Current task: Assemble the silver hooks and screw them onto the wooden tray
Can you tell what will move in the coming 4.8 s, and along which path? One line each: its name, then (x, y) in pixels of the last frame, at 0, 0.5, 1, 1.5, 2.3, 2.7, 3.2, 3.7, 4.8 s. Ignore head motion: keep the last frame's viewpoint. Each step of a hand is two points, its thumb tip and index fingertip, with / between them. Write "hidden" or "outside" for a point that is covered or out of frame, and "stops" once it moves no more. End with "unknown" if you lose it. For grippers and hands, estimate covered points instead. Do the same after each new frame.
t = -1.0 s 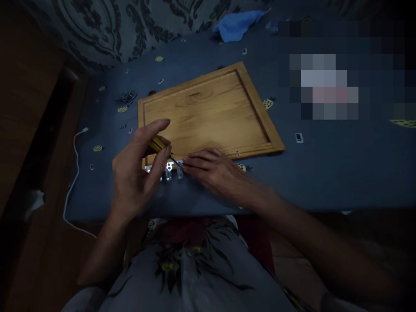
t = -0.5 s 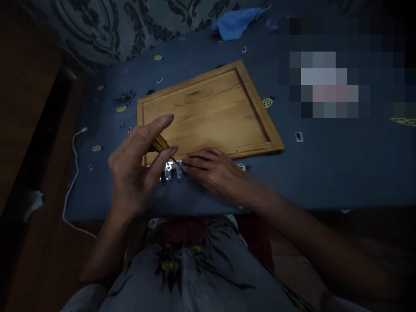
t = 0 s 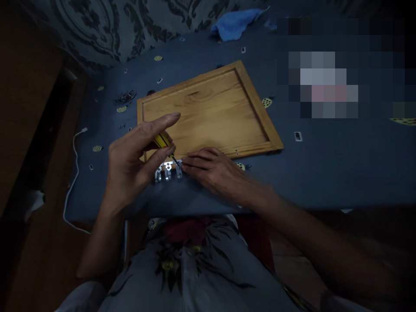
yellow and black screwdriver: (166, 146) (153, 144) (157, 147) (158, 150) (167, 151) (169, 150) (161, 146) (151, 151) (158, 153)
left hand: (179, 154)/(180, 115) (168, 146)/(149, 109) (170, 151)/(152, 116) (168, 142)/(157, 134) (150, 121)/(157, 143) (153, 114)/(159, 144) (172, 137)/(166, 141) (153, 140)/(145, 137) (168, 150)/(161, 138)

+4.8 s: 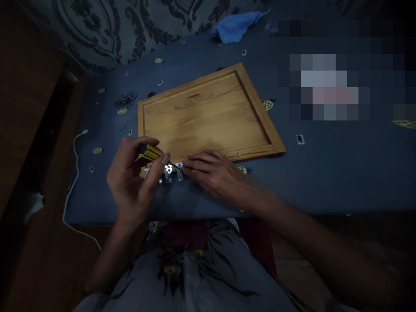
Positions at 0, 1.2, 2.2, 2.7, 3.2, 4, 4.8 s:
yellow and black screwdriver: (159, 157) (162, 160) (162, 155) (150, 155) (153, 159) (156, 160) (159, 160)
left hand: (169, 154)/(162, 142) (148, 138)/(156, 159) (170, 148)/(169, 137) (149, 148)/(147, 131) (151, 148)/(153, 140) (157, 154)/(160, 145) (166, 149)/(164, 150)

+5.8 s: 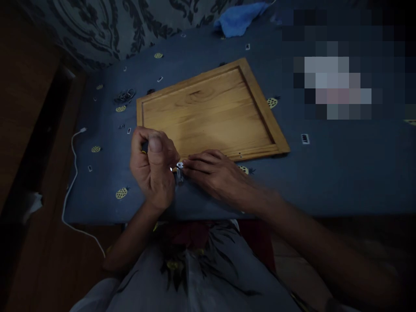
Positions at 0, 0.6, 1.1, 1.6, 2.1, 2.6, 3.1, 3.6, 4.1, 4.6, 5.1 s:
yellow and black screwdriver: (164, 157) (152, 160) (154, 162) (156, 162) (159, 162) (155, 163) (151, 163) (146, 163) (152, 164) (157, 164) hidden
left hand: (158, 128)/(165, 154) (109, 127)/(136, 149) (124, 131)/(140, 151) (128, 134)/(143, 153) (140, 129)/(150, 157) (146, 121)/(156, 164) (136, 124)/(155, 161) (96, 136)/(132, 160) (113, 142)/(142, 160) (136, 137)/(148, 166) (155, 125)/(157, 168)

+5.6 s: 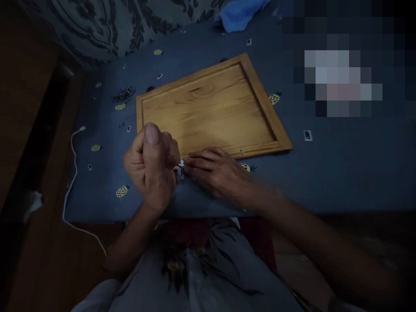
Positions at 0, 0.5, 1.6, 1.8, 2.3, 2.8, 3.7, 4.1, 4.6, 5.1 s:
yellow and black screwdriver: hidden hidden (151, 162) (164, 162) (213, 146) (210, 141) (191, 114) stops
right hand: (192, 176)/(179, 171) (192, 176)/(179, 171) (185, 171)/(169, 160) (172, 173)/(159, 162) (196, 154)/(198, 144) (195, 151)/(197, 143) (190, 110)/(192, 98) (194, 113)/(196, 113) (194, 113)/(195, 120) (196, 114)/(195, 122)

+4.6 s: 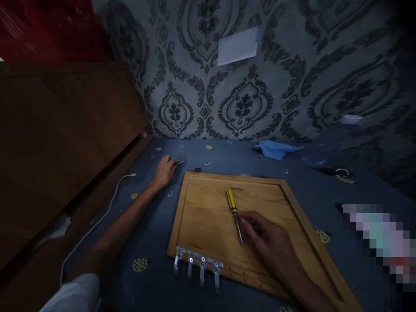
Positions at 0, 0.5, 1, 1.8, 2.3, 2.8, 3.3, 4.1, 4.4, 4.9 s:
silver metal hook: hidden hidden (175, 160) (202, 222) (215, 308) outside (237, 295) (231, 285) (230, 281) (231, 285)
right hand: (242, 218)/(236, 219) (242, 219)/(236, 221) (242, 220)/(236, 221) (226, 240)/(217, 223) outside outside outside (231, 302)/(224, 306) (231, 303)/(221, 296) (247, 311)/(228, 283)

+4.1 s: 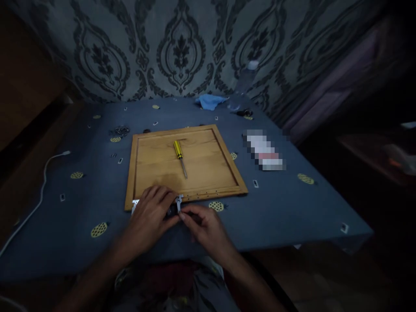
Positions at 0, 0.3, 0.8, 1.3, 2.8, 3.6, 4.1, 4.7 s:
right hand: (178, 213)/(175, 219) (179, 214)/(174, 214) (189, 213)/(176, 204) (187, 214)/(175, 208) (187, 213)/(177, 206) stops

